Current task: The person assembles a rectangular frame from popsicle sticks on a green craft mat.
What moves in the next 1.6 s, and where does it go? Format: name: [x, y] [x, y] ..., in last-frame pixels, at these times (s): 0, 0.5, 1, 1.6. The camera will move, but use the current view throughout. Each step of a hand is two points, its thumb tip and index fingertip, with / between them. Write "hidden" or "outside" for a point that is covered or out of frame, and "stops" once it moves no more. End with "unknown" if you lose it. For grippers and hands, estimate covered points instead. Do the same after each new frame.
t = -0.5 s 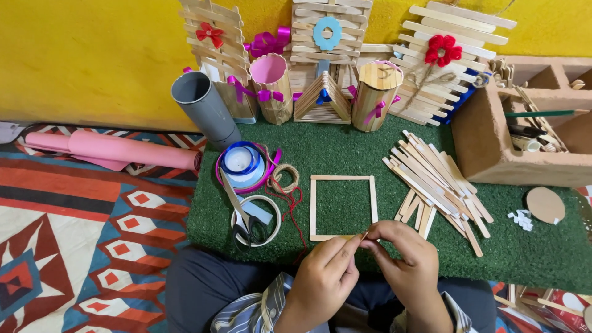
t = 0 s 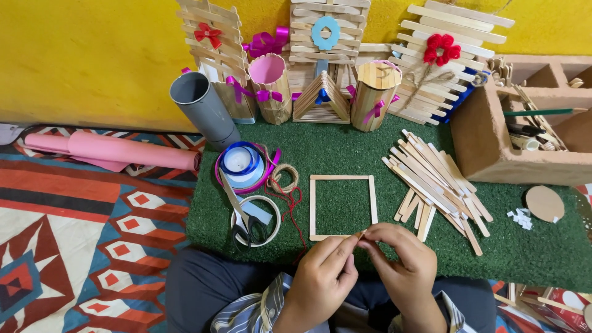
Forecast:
wooden popsicle stick: [360, 236] [363, 237] [298, 222] [314, 230]
left hand: [351, 261]/[359, 236] [353, 265]/[362, 238] [296, 223]/[287, 209] [316, 233]/[309, 223]
right hand: [361, 246]/[369, 237] [370, 245]/[369, 238] [539, 229]/[541, 223] [348, 249]/[348, 241]

